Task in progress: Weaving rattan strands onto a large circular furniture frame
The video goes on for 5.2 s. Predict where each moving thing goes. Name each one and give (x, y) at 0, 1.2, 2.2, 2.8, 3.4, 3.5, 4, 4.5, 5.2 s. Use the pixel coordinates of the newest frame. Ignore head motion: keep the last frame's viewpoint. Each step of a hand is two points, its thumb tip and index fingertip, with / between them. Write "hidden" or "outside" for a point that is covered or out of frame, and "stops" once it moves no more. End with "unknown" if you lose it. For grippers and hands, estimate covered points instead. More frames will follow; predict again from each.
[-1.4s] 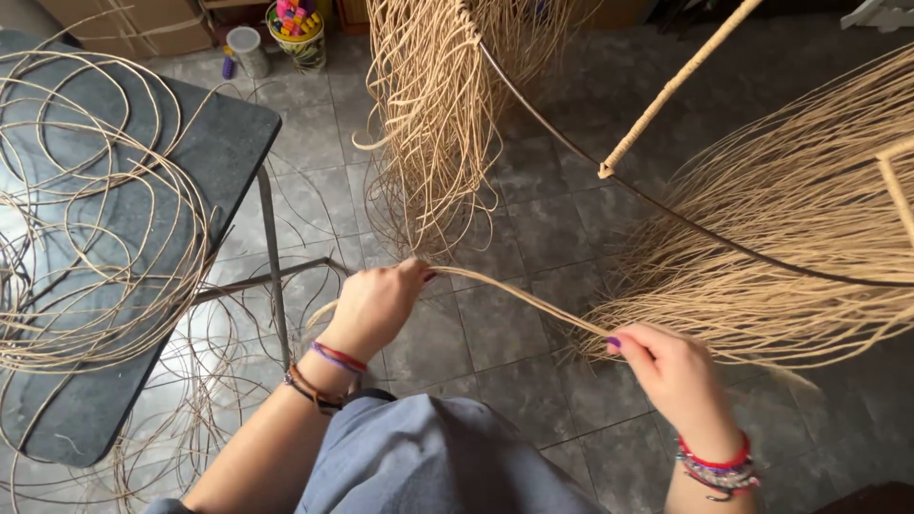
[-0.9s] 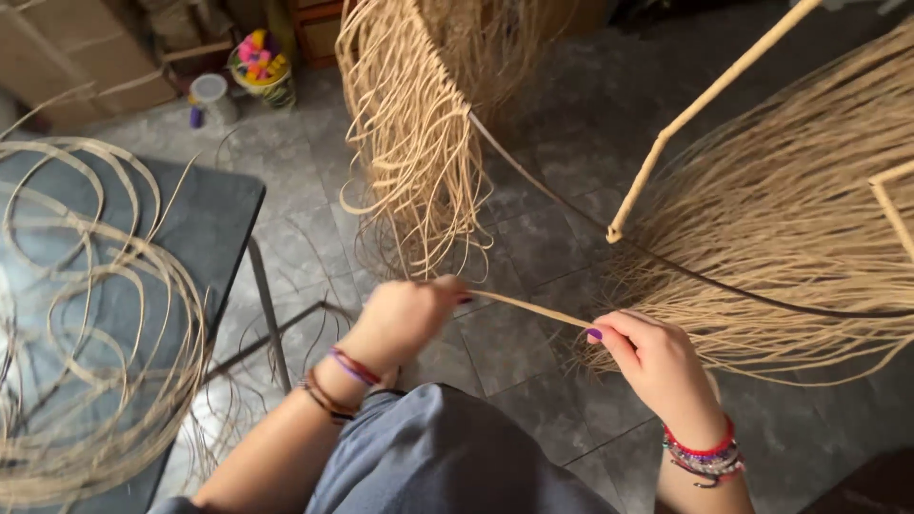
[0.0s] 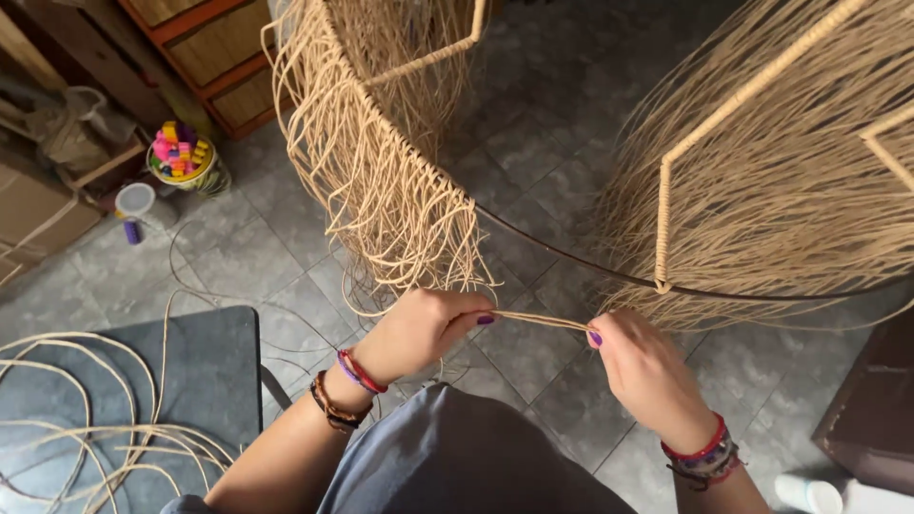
thin rattan strand: (540, 318) (581, 298) (591, 287) (588, 288) (580, 290) (580, 293) (582, 286) (592, 301) (551, 272)
left hand: (485, 314)/(494, 316) (569, 387)/(559, 384) (545, 330)/(544, 326) (486, 259)/(498, 247) (431, 260)/(447, 264) (561, 292)/(578, 280) (537, 276)/(574, 253) (580, 314)/(612, 301) (541, 143)/(528, 188)
right hand: (604, 338)/(602, 350) (595, 334)/(563, 321) (603, 312)/(586, 322) (593, 315)/(580, 310) (589, 318)/(565, 310) (583, 322)/(560, 315) (596, 322)/(563, 321) (605, 317)/(580, 309) (554, 331)/(529, 328)

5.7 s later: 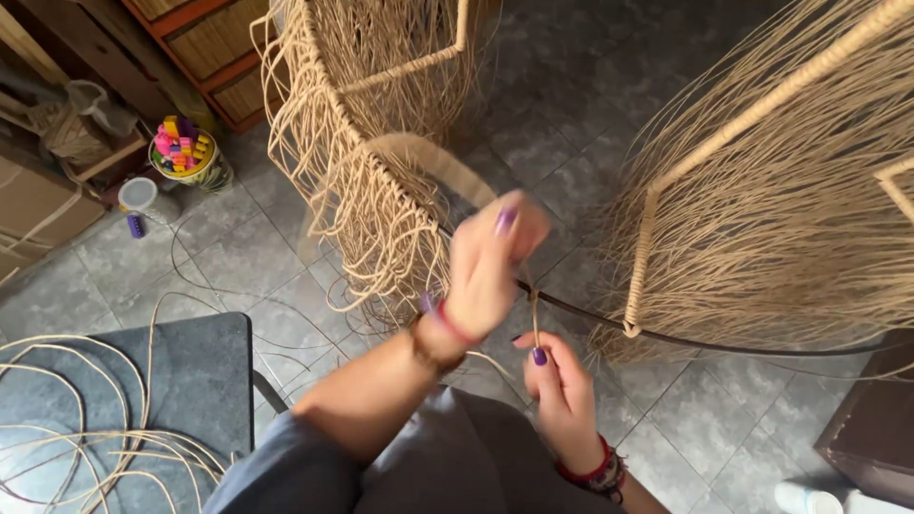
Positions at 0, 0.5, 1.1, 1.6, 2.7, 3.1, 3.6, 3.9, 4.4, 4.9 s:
thin rattan strand: (534, 297) (503, 316) (432, 249) hidden hidden hidden hidden hidden hidden hidden
circular metal frame with rattan fringe: (588, 316) (559, 315) (560, 291) (238, 372) stops
left hand: (509, 213)/(511, 257) (448, 339)/(446, 372) (409, 282)/(426, 298) (464, 357)/(467, 298) outside outside outside outside outside outside
right hand: (542, 353)/(518, 347) (539, 319)/(536, 292) (563, 297)/(570, 292) (549, 341)/(561, 288) outside outside outside outside outside outside

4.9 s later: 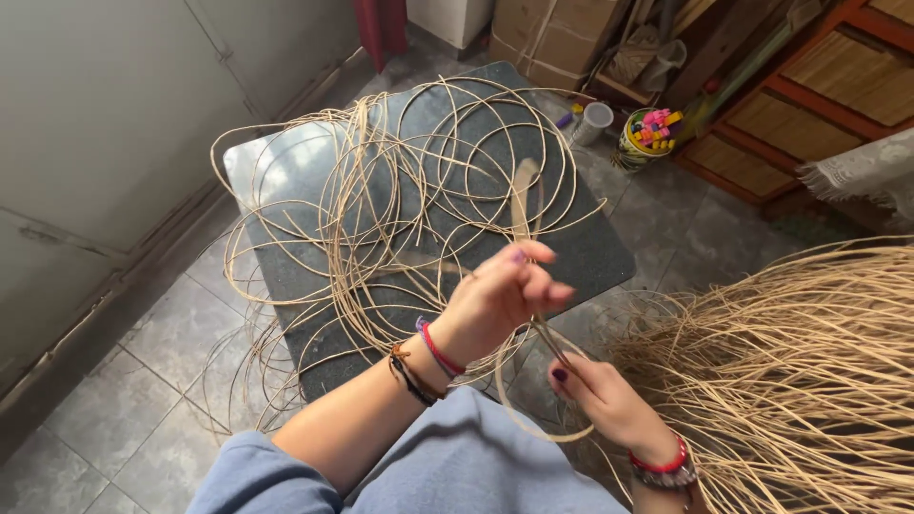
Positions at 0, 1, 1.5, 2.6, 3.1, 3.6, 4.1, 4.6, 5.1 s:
thin rattan strand: (543, 336) (588, 297) (618, 401) outside outside outside outside outside outside
left hand: (522, 258)/(550, 259) (606, 344)/(595, 353) (632, 367)/(634, 389) outside outside outside outside outside outside
right hand: (559, 370)/(560, 390) (619, 353)/(590, 351) (643, 434)/(624, 417) outside outside outside outside outside outside

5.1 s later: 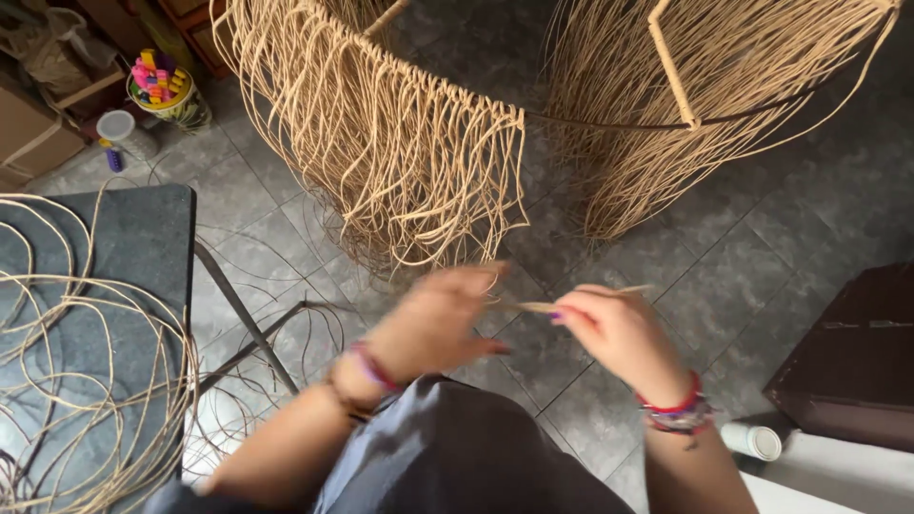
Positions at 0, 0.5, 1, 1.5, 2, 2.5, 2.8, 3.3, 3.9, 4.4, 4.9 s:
thin rattan strand: (528, 307) (518, 282) (553, 224) (587, 211) (561, 85) (565, 118) (604, 160) (639, 134) (620, 154) (608, 159) (587, 168)
left hand: (514, 347)/(504, 273) (463, 308)/(473, 262) (484, 223)/(497, 215) (544, 241)/(529, 206) (573, 171)/(561, 111) (588, 152)/(583, 100) (604, 205)/(604, 227) (626, 110)/(615, 111) (621, 197)/(628, 176) (475, 160)/(484, 136) (392, 190)/(393, 170)
right hand: (561, 311)/(554, 317) (570, 285)/(562, 296) (602, 233)/(606, 250) (646, 192)/(626, 190) (594, 115)/(581, 110) (609, 142)/(588, 129) (626, 188)/(606, 184) (635, 154)/(643, 135) (624, 177)/(616, 191) (603, 189)/(595, 194) (593, 193)/(578, 191)

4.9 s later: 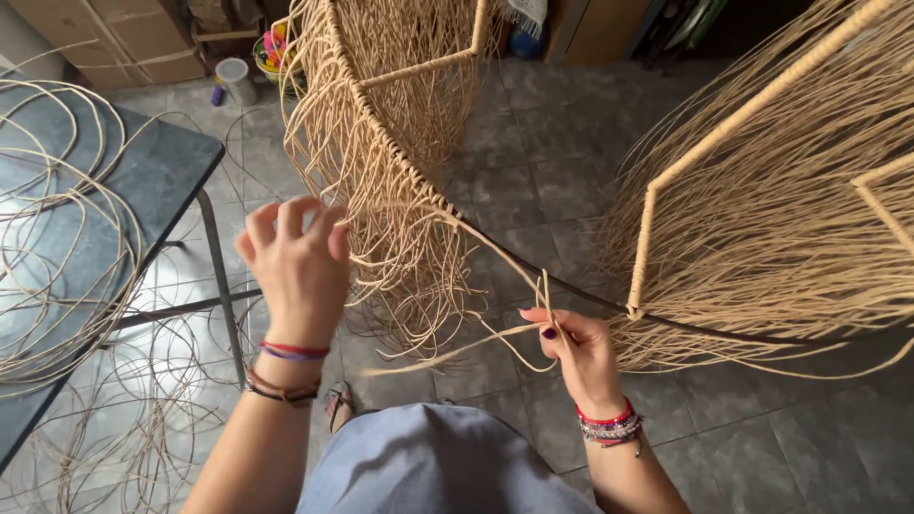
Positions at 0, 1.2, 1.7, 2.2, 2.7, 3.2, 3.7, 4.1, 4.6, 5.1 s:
thin rattan strand: (546, 300) (477, 237) (474, 230) (466, 234) (445, 237) (422, 239) (408, 204) (439, 269) hidden hidden
circular metal frame with rattan fringe: (593, 298) (593, 298) (593, 298) (593, 298) (593, 298) (518, 278) (517, 256) (135, 160) stops
left hand: (337, 235)/(341, 217) (468, 183)/(495, 223) (483, 102)/(459, 148) (462, 81)/(449, 122) (380, 235)/(376, 286) (367, 238)/(357, 280) (381, 234)/(403, 246) (411, 303)/(451, 278) (172, 326)/(188, 295) outside
right hand: (540, 327)/(529, 318) (491, 271)/(494, 264) (468, 274)/(451, 275) (458, 289)/(440, 291) (421, 310)/(406, 275) (455, 247)/(465, 250) (470, 232)/(477, 234) (461, 240)/(469, 199) (232, 328)/(205, 292) outside

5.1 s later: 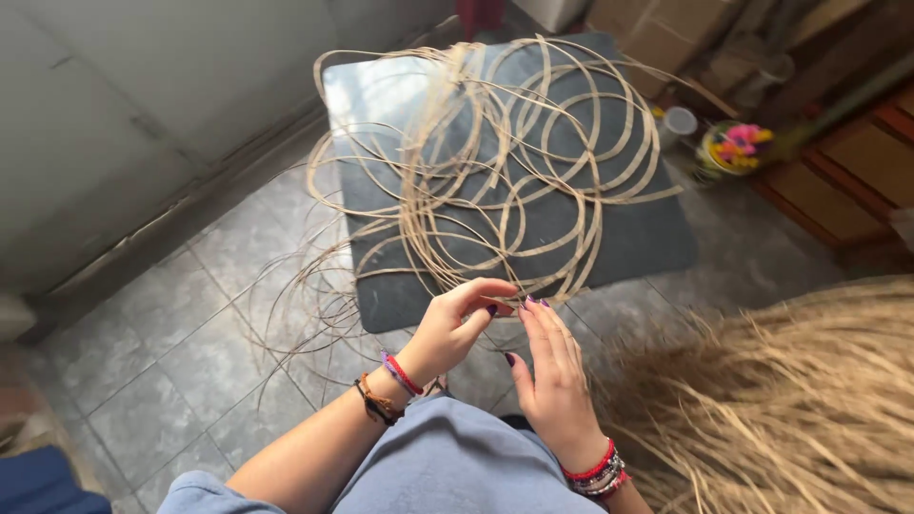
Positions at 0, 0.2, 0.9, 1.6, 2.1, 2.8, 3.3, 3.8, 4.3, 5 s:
thin rattan strand: hidden hidden (540, 130) (526, 106) (577, 224) (569, 286) (616, 356) (677, 485) outside outside
left hand: (484, 315)/(513, 294) (477, 276)/(489, 252) (541, 207)/(549, 203) (537, 122)/(548, 134) (529, 134)/(541, 139) (579, 325)/(580, 356) (623, 418)/(611, 450) outside outside outside
right hand: (515, 355)/(521, 311) (507, 312)/(509, 267) (563, 172)/(559, 158) (668, 205)/(670, 232) (629, 299)/(609, 299) (568, 405)/(556, 387) (589, 454)/(568, 447) outside outside outside

